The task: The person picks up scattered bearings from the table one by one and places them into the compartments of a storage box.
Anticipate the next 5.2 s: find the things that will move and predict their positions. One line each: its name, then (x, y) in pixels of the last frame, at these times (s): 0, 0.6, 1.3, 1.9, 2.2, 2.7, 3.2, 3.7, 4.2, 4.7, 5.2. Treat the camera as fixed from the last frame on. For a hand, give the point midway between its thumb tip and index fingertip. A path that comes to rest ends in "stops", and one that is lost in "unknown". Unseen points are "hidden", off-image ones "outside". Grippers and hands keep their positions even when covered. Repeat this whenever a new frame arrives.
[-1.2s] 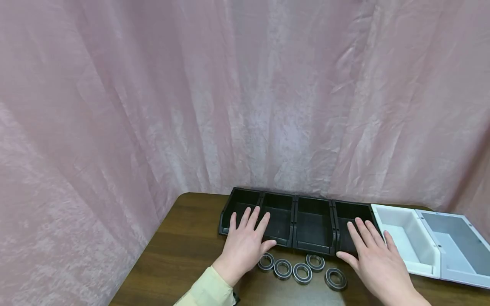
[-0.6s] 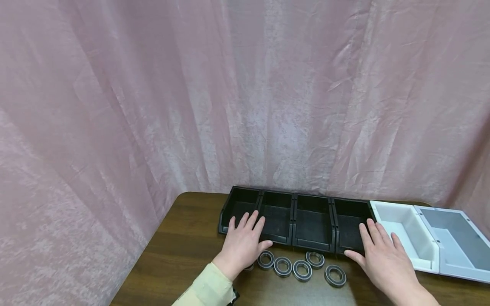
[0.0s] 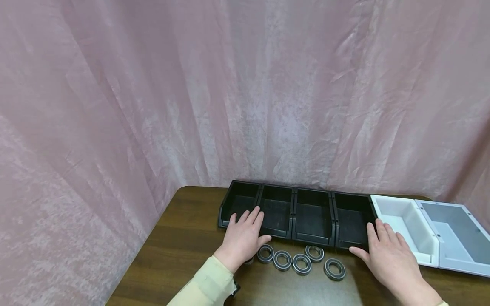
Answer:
row of joined black, white and grey storage bins: (344, 220) (340, 219) (326, 215) (316, 215) (311, 215) (307, 215) (303, 215) (302, 215) (302, 215) (300, 214) (298, 214)
left hand: (264, 224) (260, 223) (248, 218) (238, 217) (234, 217) (229, 217) (227, 216) (233, 215) (256, 217) stops
right hand: (357, 235) (355, 237) (340, 232) (329, 233) (325, 234) (320, 235) (316, 234) stops

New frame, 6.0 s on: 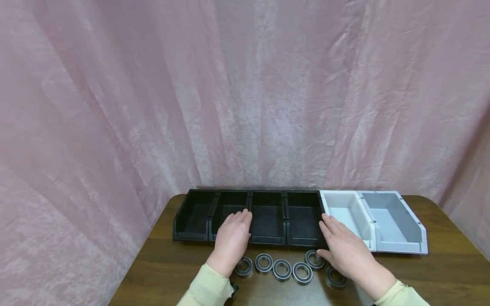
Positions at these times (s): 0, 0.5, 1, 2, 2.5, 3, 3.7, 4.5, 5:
right hand: (316, 237) (321, 241) (325, 255) (328, 273) stops

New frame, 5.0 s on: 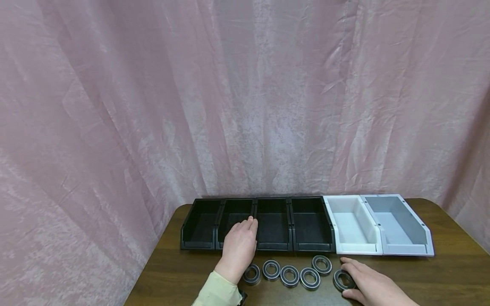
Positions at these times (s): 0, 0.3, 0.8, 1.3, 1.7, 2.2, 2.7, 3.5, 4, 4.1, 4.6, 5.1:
steel ball bearing: (345, 281) (346, 280) (355, 273) (364, 260) (373, 248) (384, 234) (391, 229) (395, 225) (394, 223) (393, 223) (391, 222) (389, 222)
right hand: (335, 282) (337, 280) (345, 275) (356, 259) (365, 249) (379, 235) (385, 231) (391, 227) (389, 225) stops

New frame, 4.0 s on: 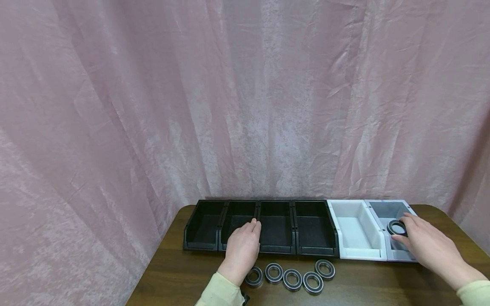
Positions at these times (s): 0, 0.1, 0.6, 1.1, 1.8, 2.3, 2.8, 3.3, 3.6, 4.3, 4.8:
steel ball bearing: (398, 229) (398, 229) (395, 227) (394, 227) (392, 229) (392, 232) (394, 234) (393, 235) stops

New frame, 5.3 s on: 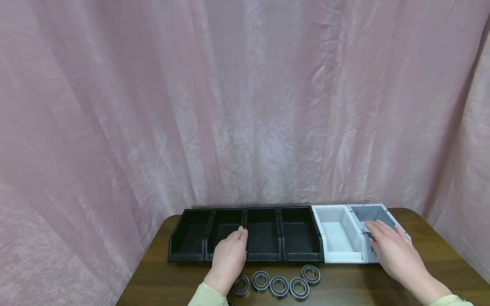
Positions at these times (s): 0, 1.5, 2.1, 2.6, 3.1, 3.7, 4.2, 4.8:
right hand: (363, 233) (332, 258) (324, 270) (318, 281) (314, 285) (312, 289) (310, 291) (316, 296)

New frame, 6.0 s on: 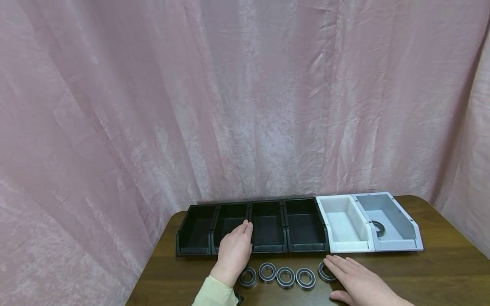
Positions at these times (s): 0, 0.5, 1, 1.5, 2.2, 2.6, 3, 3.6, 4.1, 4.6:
steel ball bearing: (328, 271) (328, 271) (328, 271) (328, 271) (330, 273) (332, 273) (336, 271) (337, 265) (339, 254) (342, 243)
right hand: (321, 278) (320, 276) (319, 272) (322, 272) (323, 273) (325, 274) (329, 272) (331, 265) (333, 253) (336, 242)

